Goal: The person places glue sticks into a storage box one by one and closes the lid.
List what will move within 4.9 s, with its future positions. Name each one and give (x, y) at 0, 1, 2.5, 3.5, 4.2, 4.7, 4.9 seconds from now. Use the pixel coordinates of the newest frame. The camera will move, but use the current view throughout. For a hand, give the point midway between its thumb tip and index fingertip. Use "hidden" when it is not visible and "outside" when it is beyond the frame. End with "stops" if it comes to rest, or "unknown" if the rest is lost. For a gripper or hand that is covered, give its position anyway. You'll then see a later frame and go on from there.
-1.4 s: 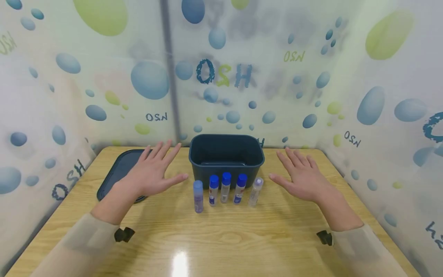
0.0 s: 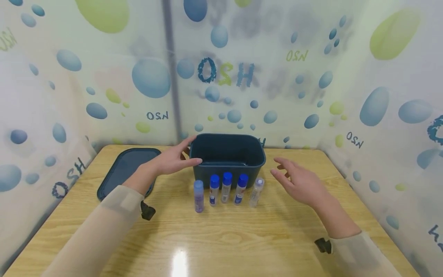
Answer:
clear glue stick with translucent cap: (257, 192) (257, 192) (267, 174) (257, 144) (240, 139) (227, 142) (223, 143)
right hand: (269, 166) (255, 185) (267, 162) (258, 129) (239, 126) (225, 130) (221, 133)

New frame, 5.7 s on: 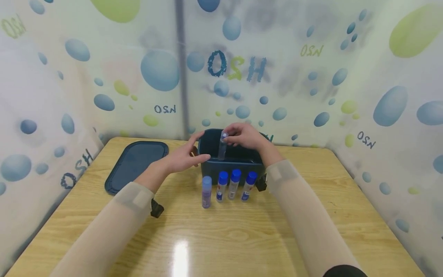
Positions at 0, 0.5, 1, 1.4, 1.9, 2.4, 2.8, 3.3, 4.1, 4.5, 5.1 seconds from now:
right hand: (220, 137) (218, 141) (215, 141) (215, 140) (216, 138) (223, 126) (241, 137) (257, 159) (252, 177) (248, 178) (247, 180)

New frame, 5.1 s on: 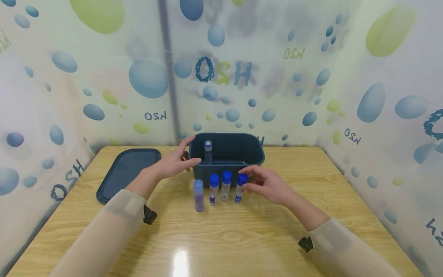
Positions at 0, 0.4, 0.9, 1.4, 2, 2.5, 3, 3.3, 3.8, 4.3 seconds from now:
glue stick with dark blue cap: (240, 189) (243, 191) (245, 188) (247, 180) (243, 154) (235, 139) (227, 142) (223, 145) (221, 149) (221, 151)
right hand: (237, 181) (240, 183) (243, 180) (245, 171) (243, 142) (234, 125) (223, 130) (219, 134) (217, 140) (216, 144)

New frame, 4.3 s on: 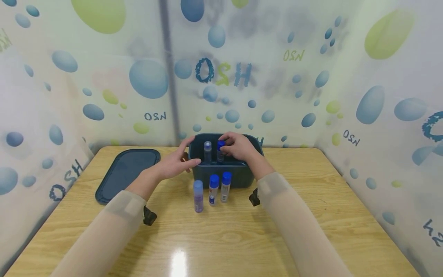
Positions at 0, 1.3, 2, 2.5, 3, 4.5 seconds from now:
right hand: (216, 145) (215, 145) (215, 145) (216, 141) (219, 131) (227, 179)

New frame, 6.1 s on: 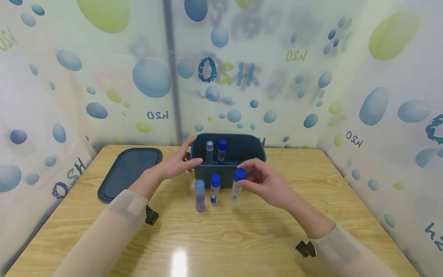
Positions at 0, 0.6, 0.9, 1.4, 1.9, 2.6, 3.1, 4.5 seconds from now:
glue stick with dark blue cap: (237, 185) (247, 169) (251, 155) (254, 141) (247, 144) (238, 144) (236, 148) (234, 151)
right hand: (236, 178) (247, 158) (252, 143) (255, 128) (245, 131) (236, 133) (232, 139) (231, 144)

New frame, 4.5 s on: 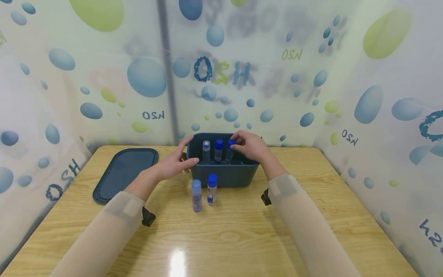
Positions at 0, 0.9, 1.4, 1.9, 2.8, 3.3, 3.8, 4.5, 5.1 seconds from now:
glue stick with dark blue cap: (211, 189) (211, 189) (211, 189) (211, 189) (211, 189) (212, 191) (214, 192) (227, 165) (234, 147)
right hand: (227, 144) (228, 141) (234, 132) (230, 137) (210, 178) (207, 182) (209, 183) (227, 155) (234, 135)

